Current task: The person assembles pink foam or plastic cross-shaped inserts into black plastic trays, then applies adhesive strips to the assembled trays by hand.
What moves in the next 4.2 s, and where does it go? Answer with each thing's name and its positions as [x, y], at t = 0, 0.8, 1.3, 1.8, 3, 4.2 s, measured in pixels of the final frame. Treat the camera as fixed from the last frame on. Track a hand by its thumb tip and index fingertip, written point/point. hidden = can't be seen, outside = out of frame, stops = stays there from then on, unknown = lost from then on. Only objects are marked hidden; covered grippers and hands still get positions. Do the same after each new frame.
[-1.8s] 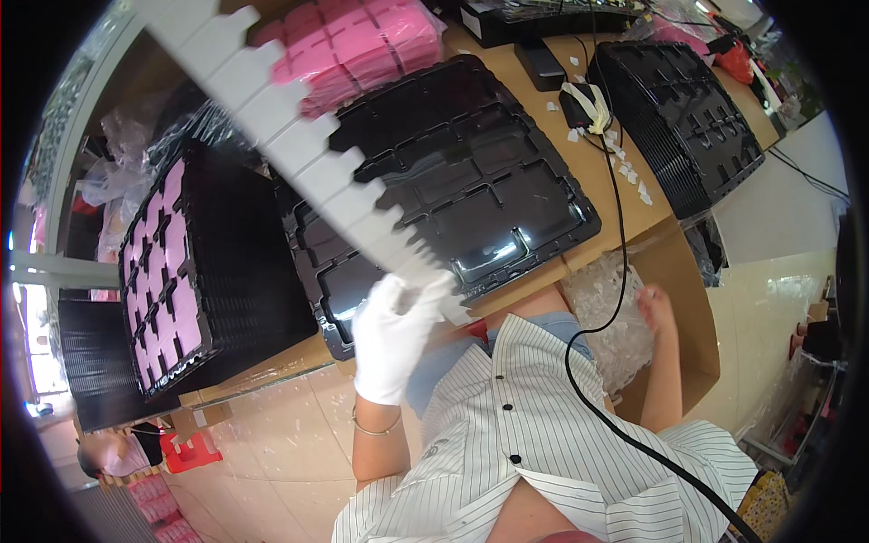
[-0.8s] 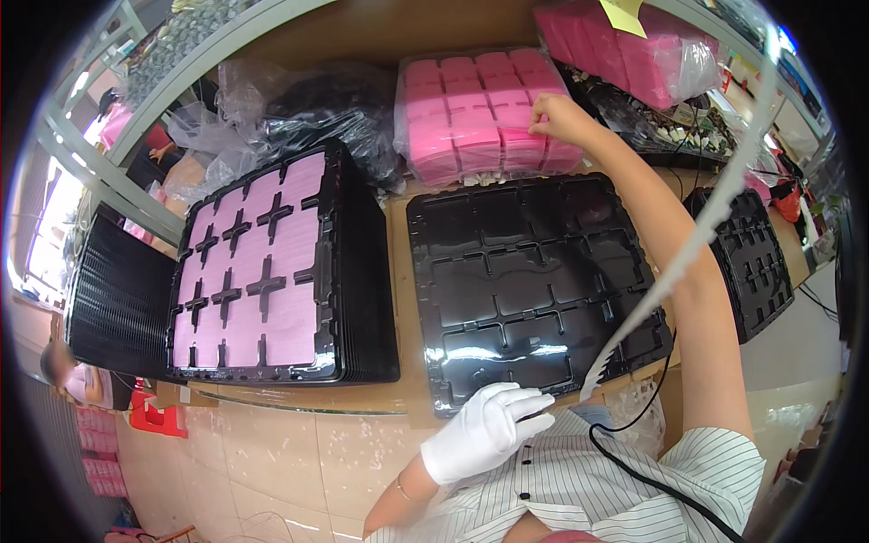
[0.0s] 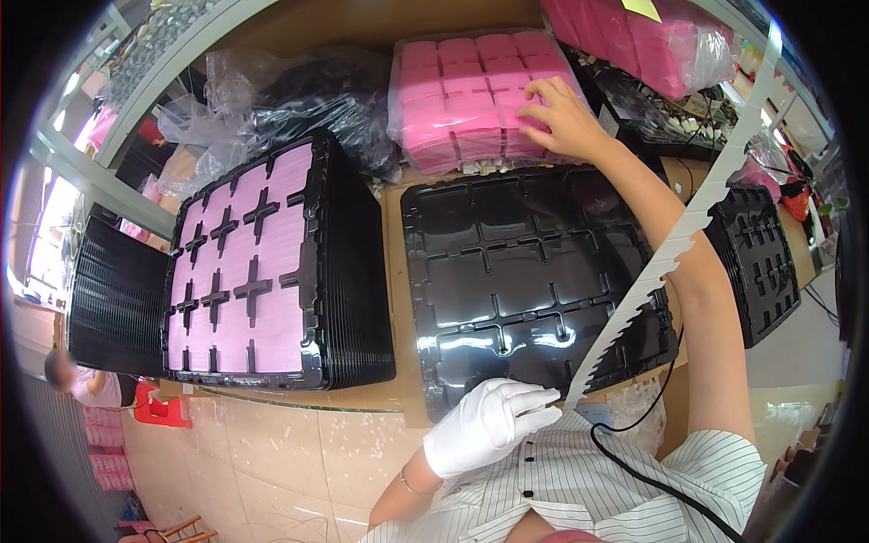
pink foam insert sheet: [482, 81] [499, 100] [485, 116] [488, 146] [544, 286] [546, 292]
left hand: [528, 420]/[550, 408] [452, 144]/[443, 159] [408, 145]/[456, 152] [407, 174]/[413, 166] [469, 301]/[447, 267] [461, 335]/[436, 280]
right hand: [528, 123]/[528, 111] [628, 115]/[588, 100] [600, 130]/[556, 146] [595, 128]/[544, 141] [640, 253]/[645, 234] [631, 320]/[628, 257]

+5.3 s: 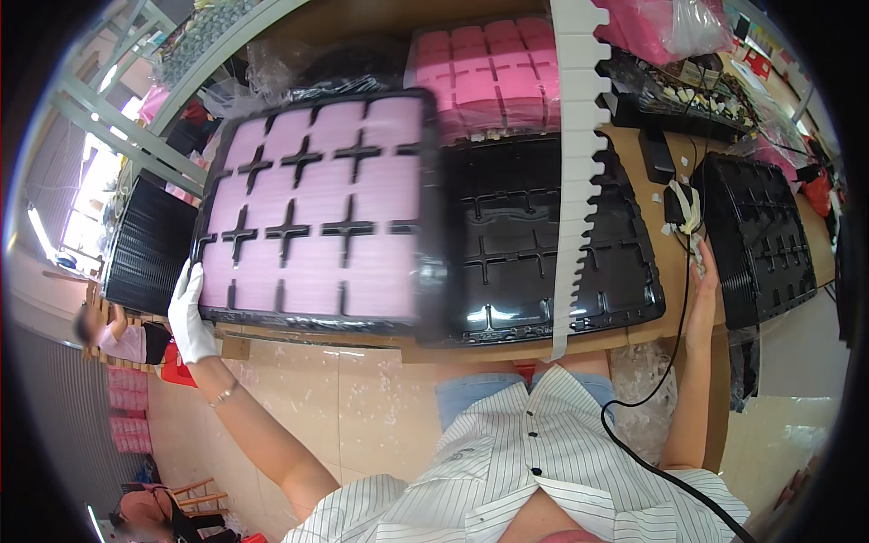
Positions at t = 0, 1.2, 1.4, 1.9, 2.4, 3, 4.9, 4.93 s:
long white notched adhesive strip: [577, 170] [577, 170] [528, 200] [469, 196] [467, 178] [460, 190] [385, 151] [379, 151]
black plastic tray: [319, 210] [272, 207] stops
pink foam insert sheet: [312, 210] [268, 206] stops
left hand: [197, 267]/[194, 255] [506, 287]/[481, 224] [559, 273]/[550, 270] [453, 254]/[452, 252] [421, 242]/[420, 238] [419, 238]/[418, 235] [459, 224]/[459, 226] [458, 224]/[457, 226]
right hand: [695, 270]/[686, 234] [616, 309]/[615, 288] [568, 325]/[570, 306] [504, 295]/[497, 280] [461, 174]/[466, 167] [462, 175]/[469, 171] [590, 163]/[594, 163] [589, 162]/[594, 162]

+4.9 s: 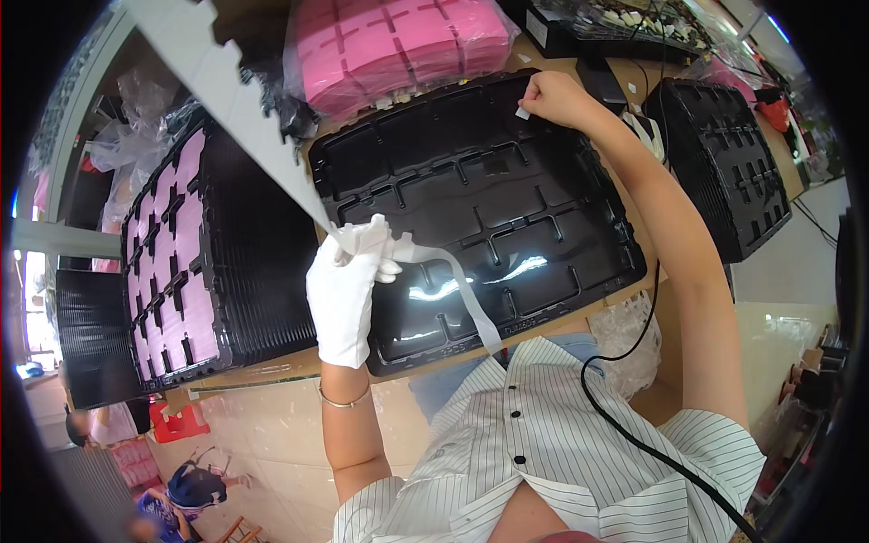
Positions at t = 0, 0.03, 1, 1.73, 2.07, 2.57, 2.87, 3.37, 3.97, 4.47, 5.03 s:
long white notched adhesive strip: [276, 152] [268, 155] [331, 226] [326, 257] [381, 252] [352, 248] [444, 255] [462, 237] [547, 246] [557, 236] [381, 197]
left hand: [378, 226]/[379, 225] [377, 227]/[378, 226] [381, 284]/[383, 276] [353, 332]/[353, 322] [360, 313]/[370, 311] [377, 332]/[376, 309] [389, 333]/[393, 326] [373, 278]/[377, 262] [442, 279]/[445, 263] [465, 274]/[470, 259] [453, 269]/[453, 274]
right hand: [524, 104]/[529, 103] [523, 104]/[529, 102] [418, 266]/[416, 281] [417, 286]/[419, 280] [424, 309]/[413, 295] [453, 314]/[414, 311] [445, 323]/[426, 317] [446, 281]/[437, 280] [495, 299]/[497, 286] [530, 309]/[530, 296] [586, 228]/[599, 222]

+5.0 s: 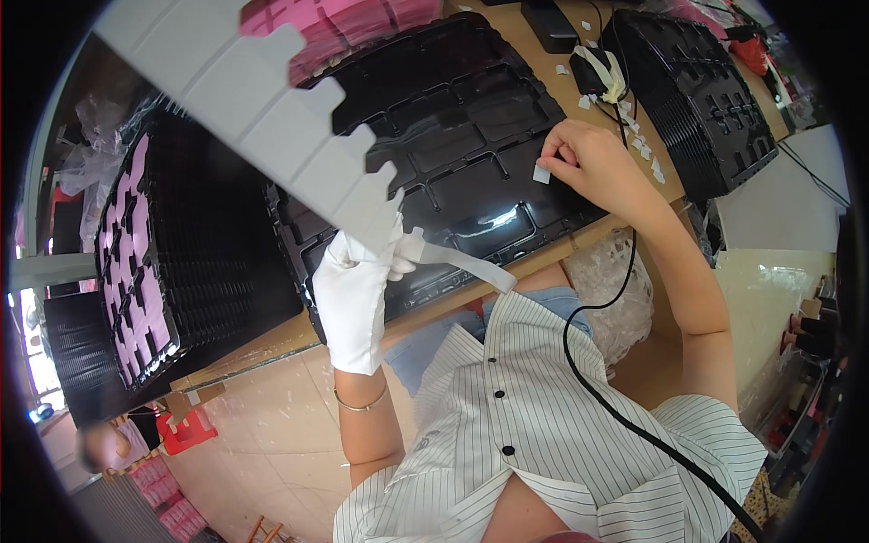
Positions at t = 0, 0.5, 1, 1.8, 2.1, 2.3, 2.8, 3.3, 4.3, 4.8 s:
long white notched adhesive strip: [299, 156] [287, 150] [245, 172] [237, 187] [240, 183] [234, 182] [230, 179] outside stops
pink foam insert sheet: [339, 16] [339, 16] [339, 16] [339, 16] [339, 16] [339, 16] [339, 16] [339, 16] outside outside
small white adhesive tab: [542, 174] [558, 209] [552, 185] [540, 175] [541, 177] [539, 179] hidden hidden hidden hidden
left hand: [389, 220]/[393, 227] [388, 220]/[394, 224] [399, 225]/[403, 221] [404, 231]/[408, 228] [403, 232]/[406, 228] [400, 233]/[403, 227] [395, 236]/[398, 230] [423, 296]/[377, 232] [335, 192]/[334, 176] [346, 190]/[345, 175]
right hand: [542, 165]/[556, 157] [570, 212]/[581, 210] [552, 171]/[565, 170] [541, 170]/[551, 151] [541, 171]/[551, 157] [537, 167]/[550, 159] [693, 209]/[689, 217] [643, 281]/[647, 284] outside outside

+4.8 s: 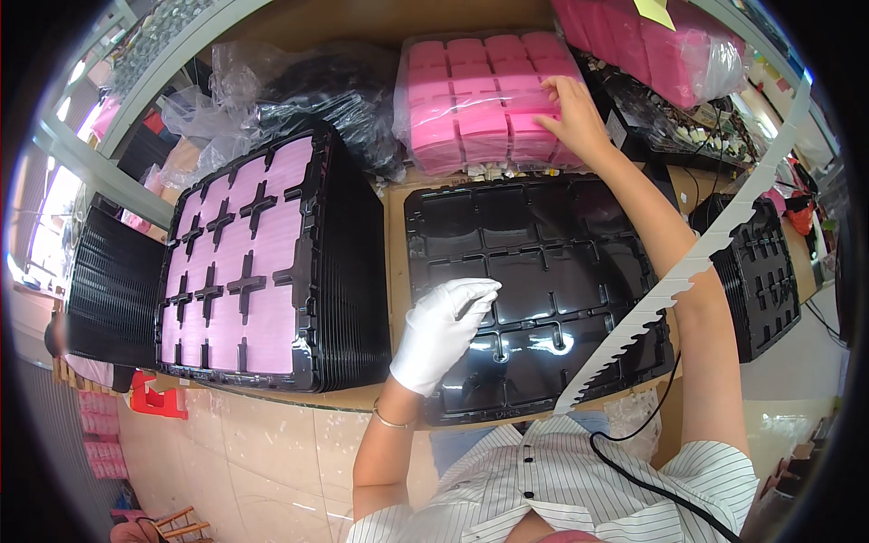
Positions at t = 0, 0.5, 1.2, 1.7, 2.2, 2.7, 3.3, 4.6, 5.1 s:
black plastic tray: [534, 292] [534, 292] [534, 292] [534, 292] [534, 292] [534, 292] [534, 292] [540, 295] [236, 242]
pink foam insert sheet: [489, 81] [492, 84] [517, 139] [535, 201] [548, 287] [551, 303] [536, 294] [543, 298] [232, 240]
left hand: [489, 299]/[491, 285] [493, 298]/[495, 284] [412, 165]/[443, 172] [462, 214]/[483, 215] [463, 336]/[422, 298] [448, 319]/[426, 286] [460, 251]/[454, 223] [445, 383]/[421, 351] [143, 342]/[144, 326]
right hand: [540, 110]/[543, 90] [542, 114]/[541, 105] [610, 166]/[590, 156] [636, 217]/[627, 208] [632, 314]/[652, 266] [648, 284]/[655, 270] [609, 213]/[603, 184] [697, 327]/[671, 278] [715, 333]/[702, 300]

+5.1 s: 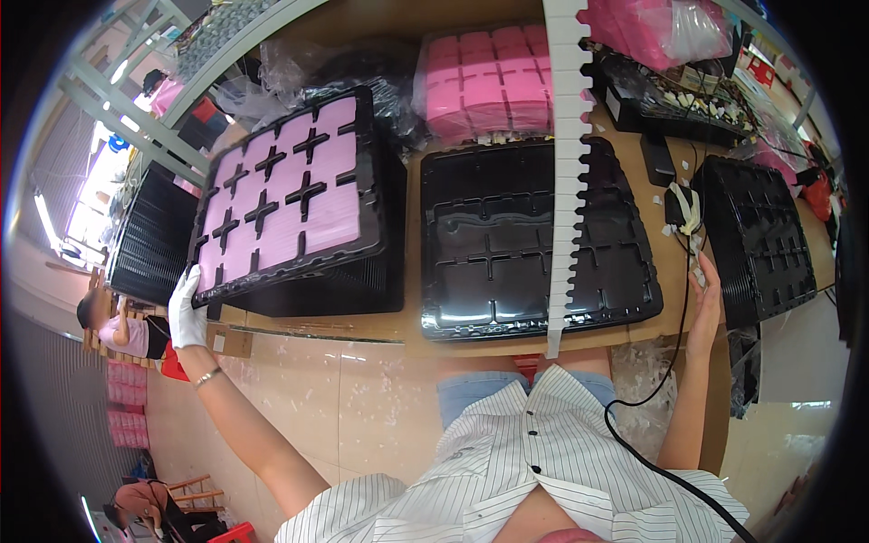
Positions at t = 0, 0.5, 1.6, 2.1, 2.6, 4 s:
long white notched adhesive strip: [569, 176] [569, 176] [434, 224] [398, 184] [409, 181] [421, 184]
small white adhesive tab: hidden hidden [521, 292] [467, 184] [470, 187] hidden
left hand: [190, 270]/[192, 259] [343, 224]/[334, 172] [477, 245]/[472, 245] [429, 234]/[427, 232] stops
right hand: [714, 284]/[701, 254] [680, 281]/[660, 250] [532, 295]/[533, 288] [466, 180]/[471, 178] [469, 180]/[478, 175] [472, 185]/[472, 180]

